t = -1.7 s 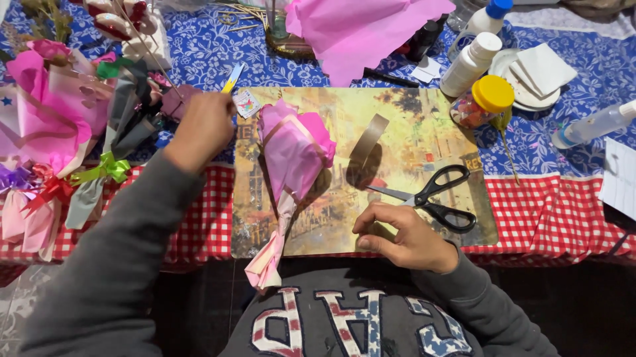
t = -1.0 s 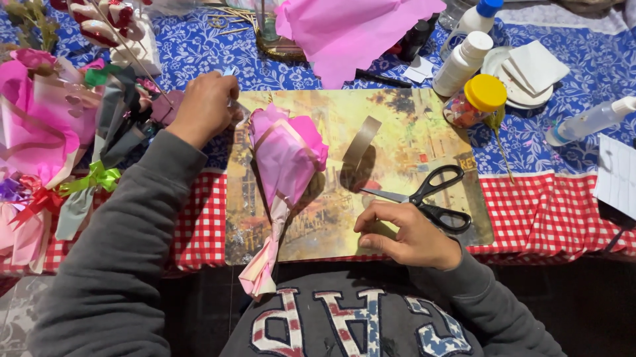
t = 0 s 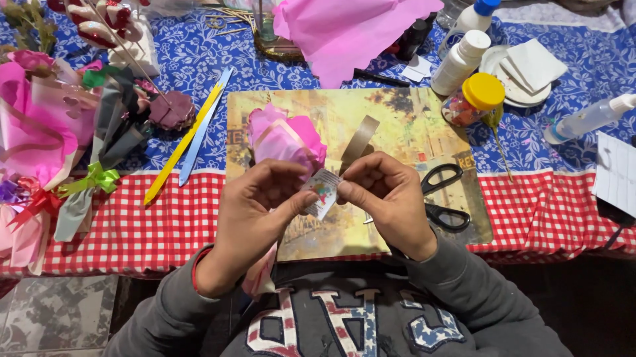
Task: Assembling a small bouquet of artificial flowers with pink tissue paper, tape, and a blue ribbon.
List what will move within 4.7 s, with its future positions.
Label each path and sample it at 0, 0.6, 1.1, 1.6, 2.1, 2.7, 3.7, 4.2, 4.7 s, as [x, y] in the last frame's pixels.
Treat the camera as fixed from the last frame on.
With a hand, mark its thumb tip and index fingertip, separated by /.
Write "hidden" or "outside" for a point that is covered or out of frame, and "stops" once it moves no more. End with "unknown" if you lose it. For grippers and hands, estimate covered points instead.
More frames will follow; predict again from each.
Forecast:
small square printed sticker: [323, 190] [346, 177] [336, 198] [333, 188] [324, 158] [319, 159] stops
small square printed sticker: [320, 199] [320, 222] stops
left hand: [311, 197]/[306, 171] [333, 205]/[329, 181] [335, 200]/[337, 179] [340, 185]/[345, 175] [334, 149]/[337, 140] stops
right hand: [344, 188]/[347, 179] [361, 182]/[360, 163] [355, 196]/[359, 171] [359, 177]/[354, 156] [352, 141]/[343, 114] [347, 143]/[344, 124] [346, 144]/[345, 126] stops

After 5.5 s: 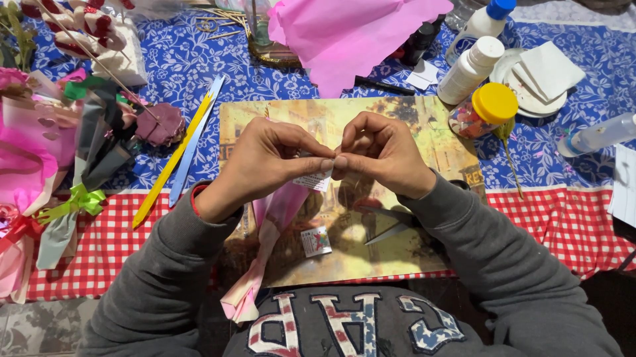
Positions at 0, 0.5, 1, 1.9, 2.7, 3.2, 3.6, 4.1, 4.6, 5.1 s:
small square printed sticker: [314, 177] [313, 177] [312, 179] [312, 179] [311, 177] [312, 177] [319, 180] [310, 172] [304, 148] [312, 148]
white sticker backing paper: hidden hidden hidden hidden hidden hidden hidden [353, 139] [429, 63] [389, 80]
left hand: [327, 164]/[330, 156] [325, 166]/[330, 158] [327, 170]/[332, 161] [327, 169]/[332, 159] [325, 167]/[330, 158] [324, 166]/[330, 159] [329, 181]/[335, 167] [303, 168]/[296, 162] [287, 139]/[287, 130] [313, 137]/[323, 110]
right hand: [341, 159]/[346, 146] [342, 160]/[348, 147] [343, 163]/[348, 150] [343, 161]/[353, 152] [342, 162]/[353, 152] [341, 161]/[358, 152] [342, 165]/[362, 151] [373, 125]/[388, 113] [447, 60]/[441, 60] [413, 69]/[411, 57]

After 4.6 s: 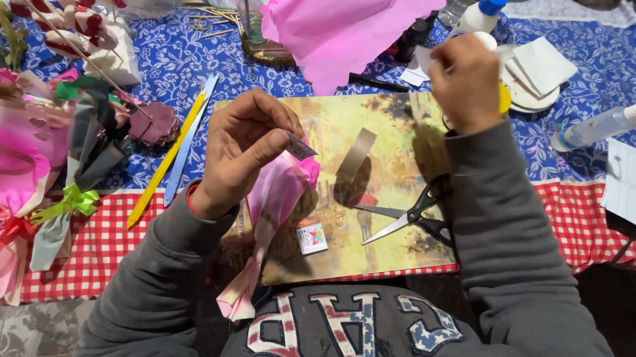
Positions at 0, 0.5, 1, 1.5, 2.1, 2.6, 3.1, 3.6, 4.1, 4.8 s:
small bouquet wrapped in pink paper: [276, 190] [276, 190] [276, 190] [276, 190] [275, 186] [278, 186] [282, 195] [280, 204] stops
small square printed sticker: [299, 147] [308, 146] [315, 161] [303, 141] [299, 134] [294, 154] [289, 167] [277, 182] stops
white sticker backing paper: [425, 60] [385, 76] stops
left hand: [282, 138]/[282, 129] [309, 136]/[318, 108] [311, 147]/[316, 108] [272, 127]/[259, 96] [253, 156]/[251, 151] [269, 149]/[263, 154] [286, 142]/[275, 172] [279, 106]/[274, 167] [284, 109]/[276, 164] [285, 131]/[260, 166]
right hand: [444, 56]/[437, 56] [410, 65]/[407, 53] [320, 146]/[328, 132] [309, 134]/[311, 117] [310, 125]/[309, 113] [301, 146]/[300, 137] [297, 156]/[296, 154] [282, 172]/[289, 154] stops

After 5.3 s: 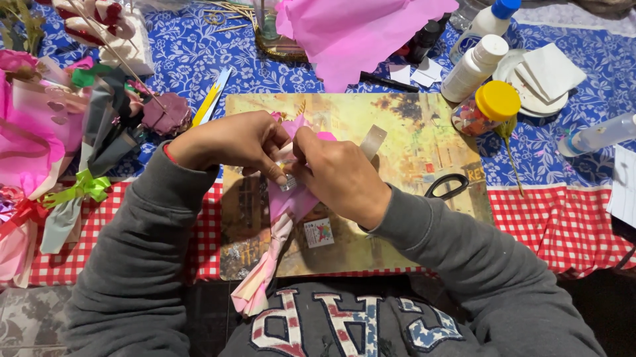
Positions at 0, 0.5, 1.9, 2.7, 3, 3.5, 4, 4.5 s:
small bouquet wrapped in pink paper: [292, 199] [296, 197] [298, 204] [300, 197] [301, 195] [303, 194] stops
left hand: [279, 186]/[280, 173] [286, 187]/[294, 172] [288, 202]/[301, 172] [300, 186]/[290, 178] [304, 165]/[297, 176] [304, 160]/[292, 169] [299, 155]/[281, 158] [293, 180]/[300, 170]
right hand: [293, 169]/[303, 151] [302, 160]/[318, 143] [302, 191]/[305, 147] [306, 145]/[312, 136] [321, 180]/[306, 171] [340, 202]/[302, 176] [370, 200]/[303, 167] [373, 200]/[305, 165]

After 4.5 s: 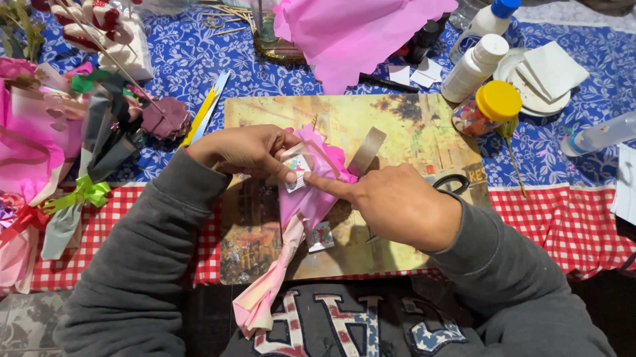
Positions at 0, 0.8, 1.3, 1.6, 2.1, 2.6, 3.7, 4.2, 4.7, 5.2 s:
small bouquet wrapped in pink paper: [306, 193] [304, 195] [305, 192] [306, 188] [302, 199] [293, 209] [313, 249] [326, 252] [318, 232] [301, 193]
left hand: [293, 181]/[301, 172] [288, 169]/[301, 170] [291, 176]/[303, 167] [291, 175]/[301, 163] [296, 264]/[269, 241] [261, 259]/[252, 234] [292, 292]/[300, 274] [290, 299]/[300, 288] [294, 291]/[303, 274] [295, 226]/[299, 234]
right hand: [373, 201]/[305, 167] [370, 199]/[308, 171] [341, 213]/[290, 190] [351, 208]/[283, 190] [423, 220]/[396, 175] [402, 253]/[388, 232] [379, 238]/[334, 172] [346, 169]/[341, 147] [326, 150]/[316, 131] [394, 164]/[393, 143]

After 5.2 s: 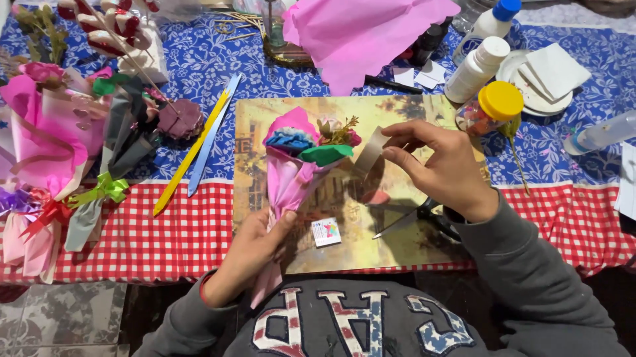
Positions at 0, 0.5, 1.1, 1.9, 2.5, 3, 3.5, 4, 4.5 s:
yellow ribbon: [192, 153] [192, 153] [192, 153] [200, 141] [266, 160] [365, 60] [344, 86] [229, 143] [225, 149]
left hand: [292, 215]/[296, 224] [296, 222]/[279, 221] [290, 232]/[268, 237] [184, 156]/[182, 156] [244, 174]/[244, 164] [298, 58]/[293, 53] [275, 85]/[267, 75] [221, 145]/[208, 151] [186, 154]/[179, 157]
right hand: [386, 151]/[385, 132] [402, 185]/[397, 168] [351, 203]/[344, 192] [376, 211]/[370, 199] [378, 187]/[378, 139] [484, 21]/[423, 41] [424, 75]/[418, 53] [429, 58]/[427, 38] [414, 84]/[408, 72]

